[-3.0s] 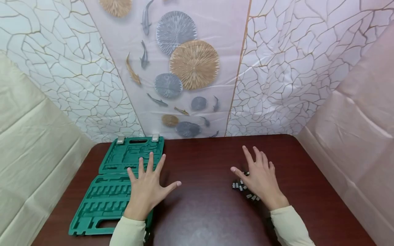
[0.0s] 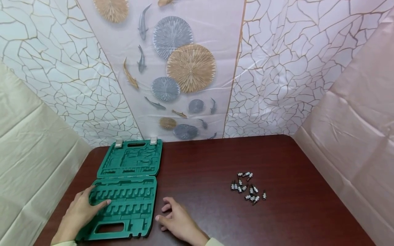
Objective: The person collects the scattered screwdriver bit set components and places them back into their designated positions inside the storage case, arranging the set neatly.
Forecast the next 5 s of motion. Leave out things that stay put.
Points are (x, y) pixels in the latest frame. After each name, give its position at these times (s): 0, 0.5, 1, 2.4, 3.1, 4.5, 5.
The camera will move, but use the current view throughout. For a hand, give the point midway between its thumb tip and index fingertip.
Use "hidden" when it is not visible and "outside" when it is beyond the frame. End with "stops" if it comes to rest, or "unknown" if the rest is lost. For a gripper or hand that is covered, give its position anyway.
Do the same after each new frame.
green plastic tool case: (124, 178) (125, 178) (126, 179) (138, 181) (144, 179) (163, 180) (170, 180)
left hand: (107, 192) (109, 194) (112, 194) (123, 195) (129, 197) (137, 201) (139, 202)
right hand: (163, 207) (155, 207) (154, 208) (168, 214) (176, 210) (199, 208) (208, 208)

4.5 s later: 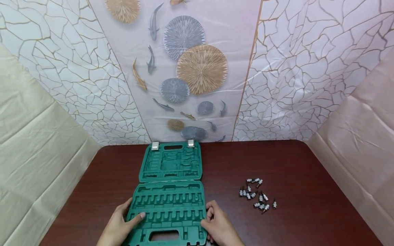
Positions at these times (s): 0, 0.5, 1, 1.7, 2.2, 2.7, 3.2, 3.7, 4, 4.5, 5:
green plastic tool case: (170, 183) (176, 183) (184, 184) (192, 182) (198, 182) (201, 183) stops
left hand: (144, 203) (146, 205) (152, 206) (161, 206) (168, 206) (172, 206) stops
right hand: (206, 214) (215, 214) (225, 214) (234, 213) (241, 215) (245, 215) (259, 195) (257, 192) (255, 194) (255, 195) (250, 187)

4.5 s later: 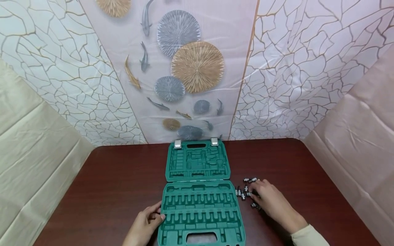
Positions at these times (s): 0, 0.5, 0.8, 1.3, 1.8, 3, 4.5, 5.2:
chrome socket bit with black tip: (249, 194) (247, 189) (241, 190) (230, 194) (226, 196) stops
right hand: (252, 195) (247, 187) (242, 190) (229, 194) (226, 196) (226, 199) (239, 186) (258, 181)

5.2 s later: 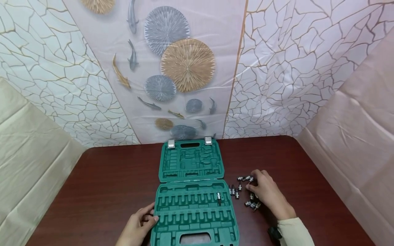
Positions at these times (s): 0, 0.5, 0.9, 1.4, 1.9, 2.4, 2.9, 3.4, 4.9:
chrome socket bit with black tip: (251, 180) (251, 180) (251, 178) (243, 178) (230, 184) (217, 193) (212, 197) stops
right hand: (252, 179) (252, 182) (252, 178) (244, 178) (232, 184) (218, 194) (214, 197) (214, 198) (219, 193)

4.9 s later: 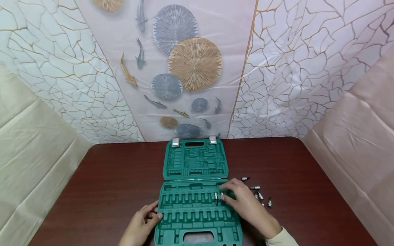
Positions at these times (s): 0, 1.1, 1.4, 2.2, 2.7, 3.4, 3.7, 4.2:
chrome socket bit with silver tip: (256, 188) (256, 188) (257, 190) (255, 186) (253, 185) (244, 193) (237, 199) (227, 212)
right hand: (223, 193) (258, 186) (259, 189) (258, 185) (255, 184) (245, 190) (237, 198) (227, 212)

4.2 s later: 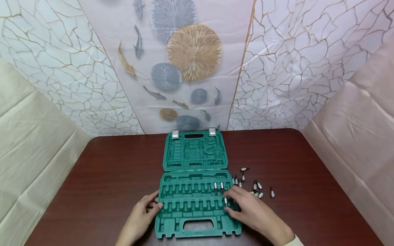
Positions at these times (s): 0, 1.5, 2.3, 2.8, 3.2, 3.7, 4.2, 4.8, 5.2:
chrome socket bit with dark tip: (252, 193) (252, 193) (252, 193) (245, 188) (240, 180) (236, 184) (231, 188) (220, 196) (216, 202)
right hand: (226, 203) (237, 192) (252, 192) (248, 189) (242, 178) (237, 185) (232, 191) (222, 197) (218, 202)

